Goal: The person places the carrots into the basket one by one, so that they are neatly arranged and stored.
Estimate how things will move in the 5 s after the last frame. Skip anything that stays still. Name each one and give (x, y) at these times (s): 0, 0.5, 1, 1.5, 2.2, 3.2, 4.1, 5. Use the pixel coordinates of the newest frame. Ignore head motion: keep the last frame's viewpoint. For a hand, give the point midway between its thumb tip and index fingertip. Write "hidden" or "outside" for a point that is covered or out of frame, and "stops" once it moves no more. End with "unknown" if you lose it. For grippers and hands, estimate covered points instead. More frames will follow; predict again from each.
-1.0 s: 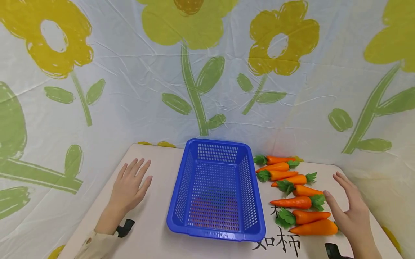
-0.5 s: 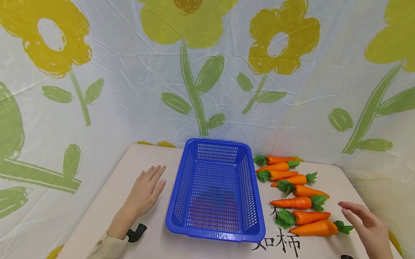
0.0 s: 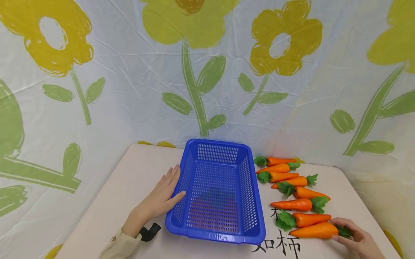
orange toy carrot with green leaves: (321, 231) (321, 231) (321, 232) (323, 232) (331, 222) (323, 186) (294, 153) (251, 137)
right hand: (334, 228) (330, 232) (330, 234) (334, 234) (343, 225) (335, 191) (307, 158) (261, 139)

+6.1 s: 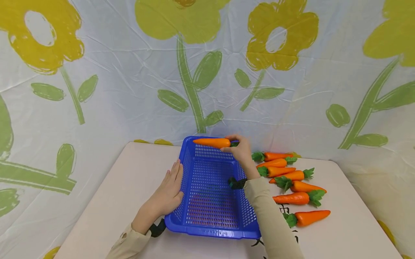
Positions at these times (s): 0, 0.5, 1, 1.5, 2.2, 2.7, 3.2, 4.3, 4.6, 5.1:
orange toy carrot with green leaves: (218, 143) (216, 155) (217, 159) stops
right hand: (224, 145) (221, 155) (223, 160) (225, 160) (225, 158) (226, 151) (236, 148) (315, 171) (332, 184) (332, 203)

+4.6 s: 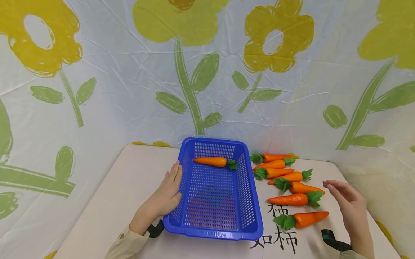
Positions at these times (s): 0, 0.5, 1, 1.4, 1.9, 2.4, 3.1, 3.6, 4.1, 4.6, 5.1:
orange toy carrot with green leaves: (302, 220) (302, 220) (302, 220) (302, 220) (300, 217) (300, 215) (302, 199) (299, 186) (299, 170) (294, 152) (275, 134)
right hand: (330, 185) (330, 204) (324, 214) (323, 219) (320, 223) (321, 221) (322, 209) (320, 196) (322, 183) (316, 166) (299, 148)

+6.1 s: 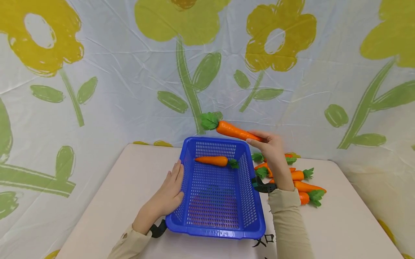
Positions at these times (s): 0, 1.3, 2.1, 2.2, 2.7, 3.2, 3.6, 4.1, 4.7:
orange toy carrot with green leaves: (228, 129) (211, 163) (212, 166) (212, 166) (213, 167) (211, 161) (212, 167) stops
right hand: (249, 136) (228, 160) (230, 167) (230, 167) (231, 169) (231, 165) stops

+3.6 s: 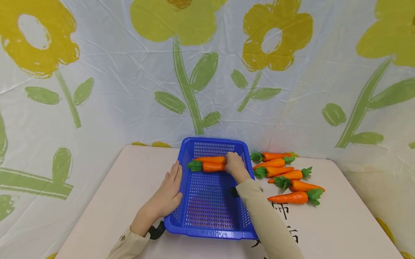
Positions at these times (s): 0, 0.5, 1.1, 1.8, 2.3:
right hand: (228, 166) (228, 168) (228, 166) (229, 161) (244, 155)

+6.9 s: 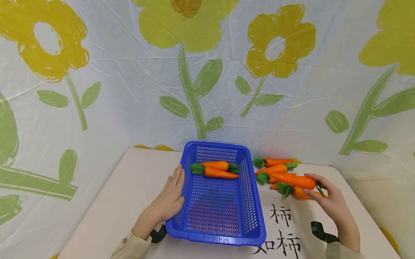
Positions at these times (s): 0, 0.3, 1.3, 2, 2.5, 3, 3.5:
red-orange toy carrot with green leaves: (300, 181) (297, 171) (258, 150) (224, 160) (219, 172) (219, 182) (219, 182)
right hand: (307, 184) (303, 174) (265, 151) (232, 160) (225, 171) (223, 180) (225, 182)

